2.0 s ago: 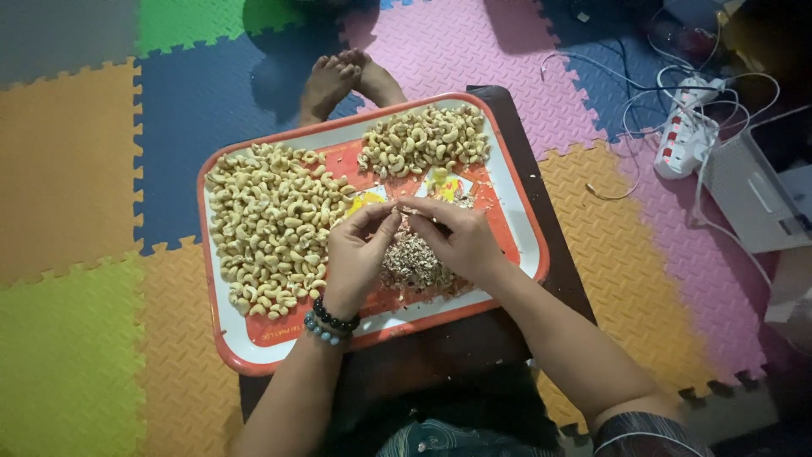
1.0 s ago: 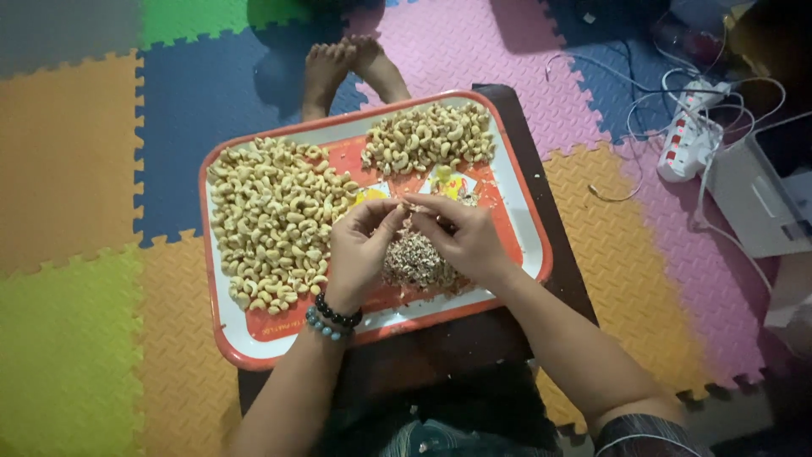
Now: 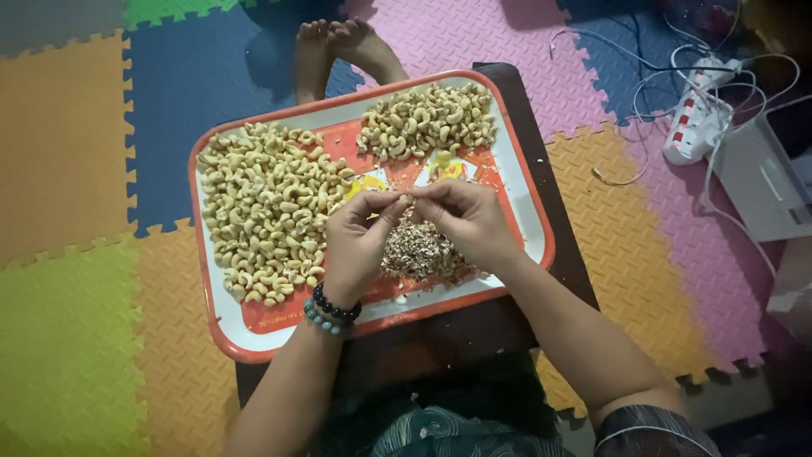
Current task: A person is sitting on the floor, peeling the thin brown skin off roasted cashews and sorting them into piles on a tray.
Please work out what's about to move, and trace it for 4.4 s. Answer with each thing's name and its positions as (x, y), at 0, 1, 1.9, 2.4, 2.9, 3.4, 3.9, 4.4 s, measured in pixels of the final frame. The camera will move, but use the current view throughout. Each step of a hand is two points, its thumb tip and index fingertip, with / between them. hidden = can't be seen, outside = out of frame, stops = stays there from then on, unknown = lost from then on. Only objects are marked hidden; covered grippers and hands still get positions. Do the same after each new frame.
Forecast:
small knife with thin dark handle: hidden hidden (537, 202) (521, 203) (429, 204) (416, 200) (421, 201) (423, 198)
left hand: (405, 205)/(400, 199) (399, 200)/(399, 192) (344, 174)/(321, 148) (401, 205)/(396, 180) (398, 202)/(403, 190) (384, 193)/(389, 189) (396, 203)/(397, 184) (393, 202)/(396, 186)
right hand: (418, 204)/(410, 196) (417, 216)/(409, 197) (455, 164)/(435, 140) (429, 181)/(422, 167) (406, 204)/(409, 186) (415, 200)/(399, 179) stops

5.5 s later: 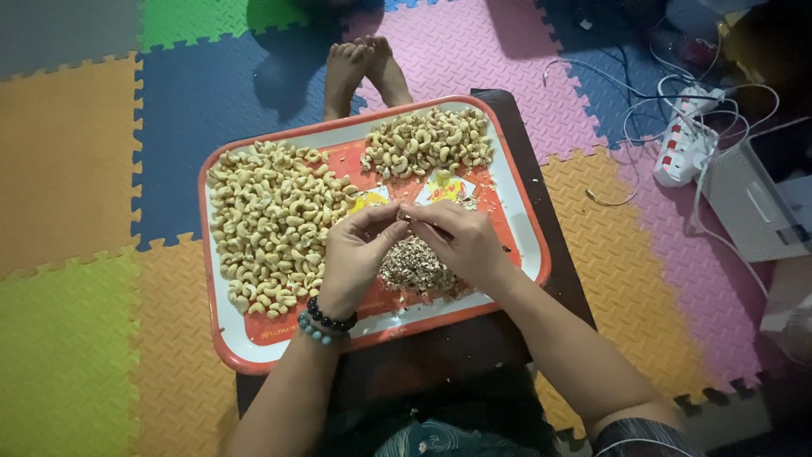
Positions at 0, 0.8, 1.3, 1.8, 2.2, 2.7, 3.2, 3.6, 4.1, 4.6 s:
small knife with thin dark handle: (422, 218) (505, 247) (424, 208) (504, 245) (519, 242) (534, 239) (430, 210) (423, 213) (423, 216) (506, 257)
left hand: (408, 226)/(402, 205) (407, 225)/(403, 208) (406, 222)/(394, 206) (398, 218)/(398, 212) (368, 211)/(367, 201) (396, 219)/(398, 203) (407, 221)/(410, 207) (404, 217)/(397, 205) (402, 221)/(391, 203) (406, 221)/(396, 209)
right hand: (413, 220)/(406, 209) (416, 217)/(403, 212) (417, 210)/(412, 196) (409, 221)/(396, 211) (463, 172)/(459, 150) (447, 215)/(439, 185) (414, 225)/(417, 186) (419, 224)/(408, 197) (418, 225)/(409, 200) (417, 216)/(404, 200)

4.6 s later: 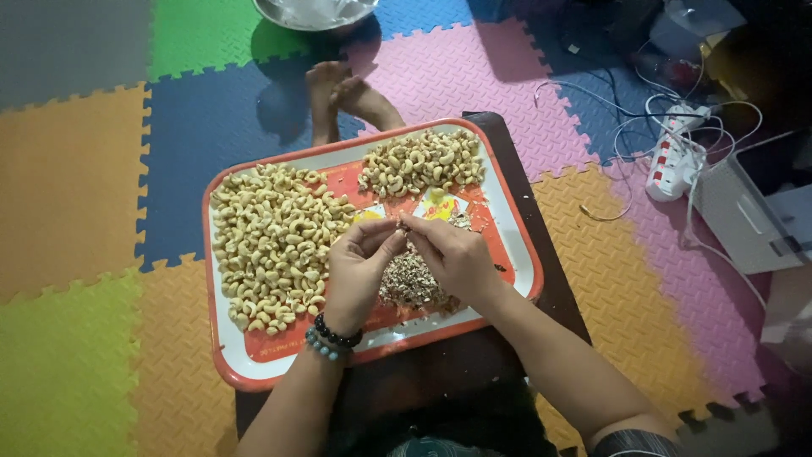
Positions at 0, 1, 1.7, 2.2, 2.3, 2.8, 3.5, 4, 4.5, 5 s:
small knife with thin dark handle: (499, 268) (415, 233) (505, 263) (503, 263) (505, 262) (424, 219) (452, 209) (442, 220) (433, 231) (430, 224)
cashew: hidden hidden hidden hidden hidden hidden hidden hidden (416, 236) (401, 226)
left hand: (401, 235)/(391, 223) (402, 240)/(382, 213) (406, 244)/(384, 216) (404, 237)/(392, 221) (404, 236)/(393, 221) (380, 221)/(386, 224) (364, 212)/(362, 210) (369, 223)/(353, 199) (416, 247)/(413, 224) (405, 236)/(401, 220)
right hand: (412, 230)/(399, 214) (410, 241)/(398, 219) (414, 240)/(399, 228) (413, 237)/(400, 225) (413, 235)/(398, 224) (426, 225)/(413, 208) (434, 207)/(440, 175) (469, 198)/(461, 182) (417, 238)/(423, 227) (417, 237)/(411, 225)

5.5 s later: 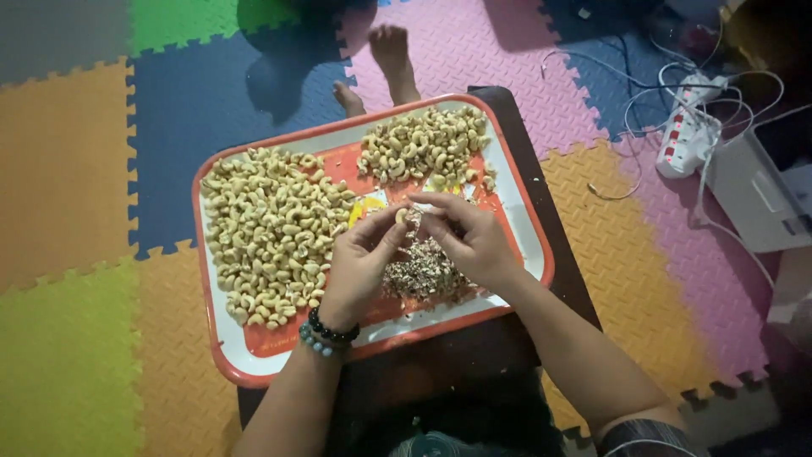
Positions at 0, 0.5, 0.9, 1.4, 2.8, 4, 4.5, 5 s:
small knife with thin dark handle: (429, 209) (424, 216) (413, 224) (409, 226) (425, 218) (425, 214) hidden hidden
cashew: hidden hidden hidden hidden hidden (416, 223) (393, 213) (397, 216)
left hand: (404, 224)/(404, 206) (387, 216)/(400, 201) (386, 217)/(400, 210) (386, 216)/(399, 214) (406, 225)/(393, 210) (414, 235)/(410, 208) (391, 218)/(394, 208) (400, 223)/(401, 216)
right hand: (429, 222)/(413, 198) (422, 224)/(406, 206) (413, 233)/(399, 209) (408, 224)/(394, 210) (417, 222)/(408, 204) (423, 234)/(405, 190) (422, 221)/(405, 199) (412, 227)/(398, 208)

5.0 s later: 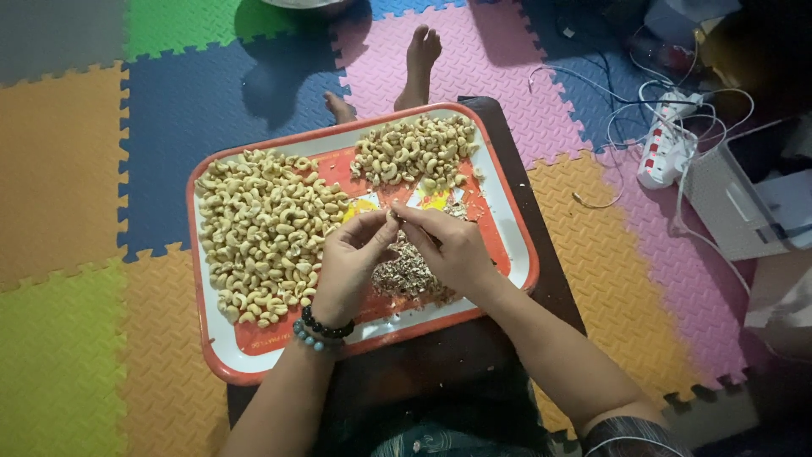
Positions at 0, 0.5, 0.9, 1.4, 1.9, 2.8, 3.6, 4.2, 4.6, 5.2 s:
cashew: hidden hidden hidden hidden hidden (402, 220) (382, 217) (387, 214) stops
left hand: (394, 221)/(395, 215) (396, 225)/(392, 214) (396, 226)/(390, 202) (387, 220)/(394, 208) (332, 204)/(356, 199) (392, 225)/(396, 213) (372, 212)/(382, 203) (389, 223)/(388, 198) stops
right hand: (406, 225)/(393, 206) (413, 219)/(398, 196) (408, 232)/(394, 208) (412, 227)/(398, 205) (429, 201)/(429, 173) (399, 233)/(400, 197) (405, 225)/(395, 193) (402, 225)/(389, 199) (402, 228)/(392, 202) (406, 219)/(396, 198)

